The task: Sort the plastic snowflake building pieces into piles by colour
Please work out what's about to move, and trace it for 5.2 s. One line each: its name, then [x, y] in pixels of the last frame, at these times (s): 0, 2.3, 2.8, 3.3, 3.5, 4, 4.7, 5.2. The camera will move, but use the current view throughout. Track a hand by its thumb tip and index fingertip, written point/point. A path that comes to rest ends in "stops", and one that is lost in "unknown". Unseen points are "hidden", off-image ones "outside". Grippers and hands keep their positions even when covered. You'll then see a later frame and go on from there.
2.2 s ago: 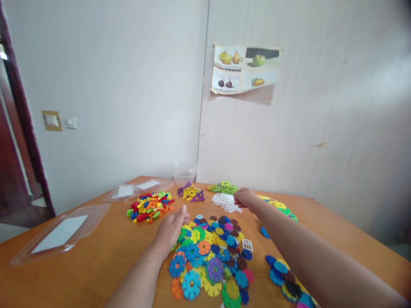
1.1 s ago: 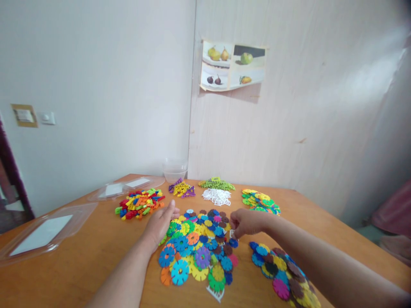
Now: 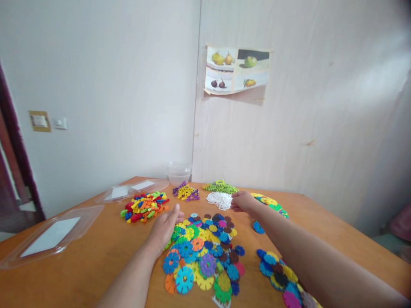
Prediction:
green snowflake disc: hidden [178, 235] [178, 235] [178, 235] [178, 235] [178, 235] [176, 232] [230, 227]
left hand: [180, 206]/[184, 216] [132, 210]/[149, 208] [134, 209]/[150, 207] [132, 210]/[150, 207] [132, 210]/[150, 208] [133, 209]/[150, 207] [149, 201]/[163, 208] [165, 199]/[172, 211]

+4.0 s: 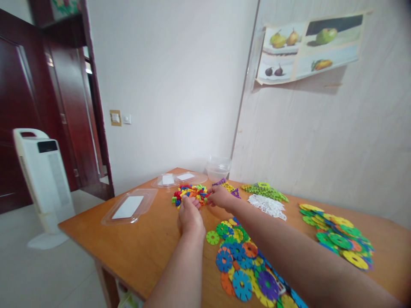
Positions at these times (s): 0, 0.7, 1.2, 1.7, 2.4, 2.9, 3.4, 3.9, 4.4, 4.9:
green snowflake disc: [222, 229] [220, 226] [282, 237] [368, 251] [349, 252] stops
lime green snowflake disc: [213, 237] [213, 237] [213, 237] [213, 237] [213, 237] [214, 233] [218, 224] [322, 235] hidden hidden
left hand: [183, 196]/[195, 197] [198, 191]/[208, 200] [213, 192]/[217, 205] [215, 194]/[215, 206] [215, 201]/[211, 207] [215, 237]/[209, 229] [216, 222]/[212, 217] [309, 230]/[305, 224] [347, 246]/[337, 238] [328, 227]/[317, 225]
right hand: [209, 201]/[206, 197] [219, 231]/[221, 221] [252, 219]/[254, 221] [378, 254]/[381, 258] [368, 246]/[368, 259] [365, 245]/[367, 263] [371, 244]/[370, 260] [380, 242]/[372, 256] [368, 239]/[359, 250] [371, 240]/[361, 250]

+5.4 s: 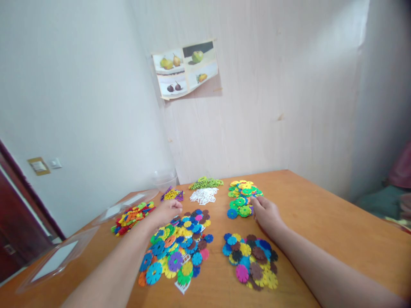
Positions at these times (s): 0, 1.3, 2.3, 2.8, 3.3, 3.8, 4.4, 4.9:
light blue snowflake disc: hidden [198, 229] [228, 231] [230, 239] hidden hidden hidden hidden
dark blue snowflake disc: [209, 239] [209, 239] [209, 239] [209, 239] [209, 239] [208, 233] [207, 224] [230, 237]
left hand: [183, 211]/[182, 210] [195, 232]/[200, 227] [227, 230]/[227, 229] [222, 223]/[223, 226] [207, 240]/[210, 237] [206, 238]/[209, 232] [208, 227]/[211, 226] [231, 235]/[232, 234]

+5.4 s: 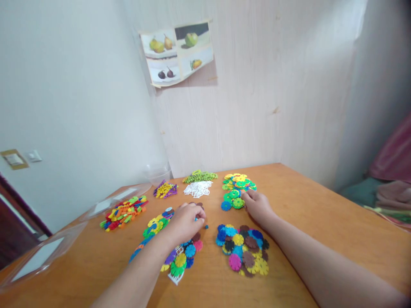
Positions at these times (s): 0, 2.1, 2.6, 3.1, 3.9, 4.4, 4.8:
right hand: [243, 193]/[247, 203] [232, 205]/[237, 212] stops

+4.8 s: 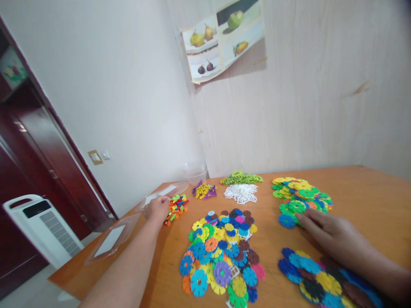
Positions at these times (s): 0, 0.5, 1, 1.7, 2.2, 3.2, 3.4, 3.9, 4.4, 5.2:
dark blue snowflake disc: hidden hidden hidden [243, 231] [245, 228] [295, 254] [291, 255] hidden hidden hidden
dark snowflake disc: hidden hidden hidden hidden hidden hidden hidden [244, 244] [246, 241] [305, 258]
right hand: [297, 220]/[308, 229] [298, 218]/[309, 230] [307, 209]/[320, 225] [300, 222]/[310, 233] [254, 227]/[251, 224] [304, 262]/[297, 248] [304, 257]/[296, 242] [252, 253]/[249, 243] [254, 249]/[251, 241] [301, 255]/[297, 241]

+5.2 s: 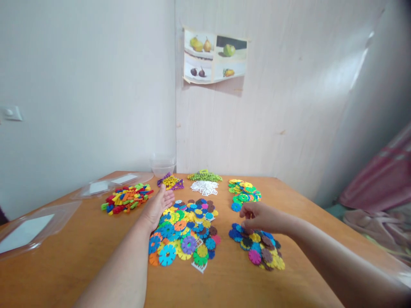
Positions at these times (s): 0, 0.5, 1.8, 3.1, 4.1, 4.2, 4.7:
yellow snowflake disc: [207, 223] [207, 224] [247, 230] hidden hidden hidden hidden
blue snowflake disc: hidden hidden hidden [208, 214] [235, 226] [235, 228] hidden
right hand: [243, 227]/[241, 220] [212, 228]/[211, 221] [252, 231]/[249, 224] [210, 220]/[211, 215] [239, 230]/[243, 227] [237, 226]/[239, 224] [207, 224]/[216, 218]

